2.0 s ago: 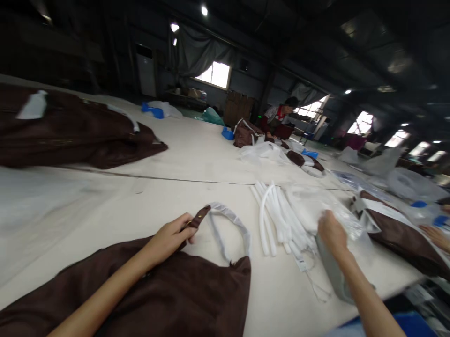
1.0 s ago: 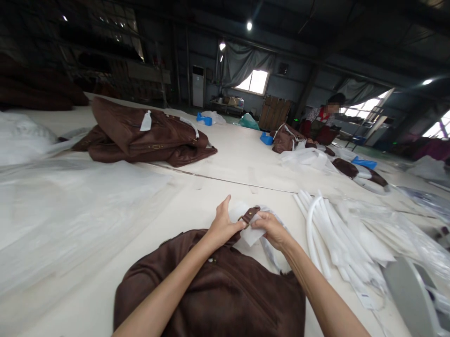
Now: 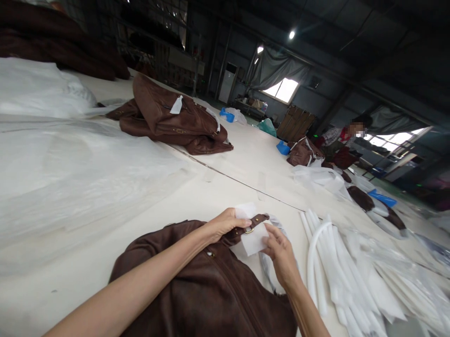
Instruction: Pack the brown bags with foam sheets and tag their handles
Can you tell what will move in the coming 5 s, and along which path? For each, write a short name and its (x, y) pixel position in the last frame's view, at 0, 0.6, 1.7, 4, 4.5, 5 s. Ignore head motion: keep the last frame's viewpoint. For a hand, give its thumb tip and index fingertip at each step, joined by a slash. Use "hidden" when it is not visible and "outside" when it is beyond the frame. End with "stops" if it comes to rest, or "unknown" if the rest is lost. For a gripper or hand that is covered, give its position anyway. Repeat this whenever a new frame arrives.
brown leather handbag: (204, 286) (204, 285) (210, 278) hidden (230, 276) (201, 297)
left hand: (256, 224)/(253, 227) (260, 228)/(257, 233) (254, 235)/(251, 235) unknown
right hand: (262, 237)/(260, 225) (256, 226)/(259, 230) (260, 239)/(256, 234) outside unknown

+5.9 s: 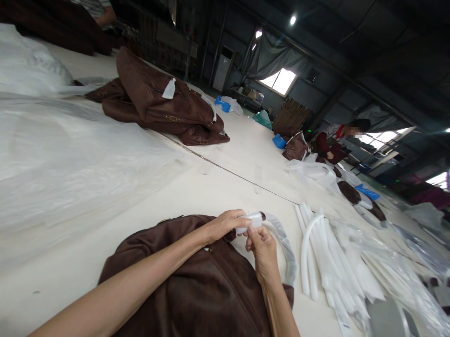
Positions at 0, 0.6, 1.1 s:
left hand: (249, 224)/(247, 228) (253, 220)/(252, 223) (256, 228)/(255, 233)
right hand: (250, 228)/(249, 237) (248, 225)/(248, 228) (252, 224)/(256, 226)

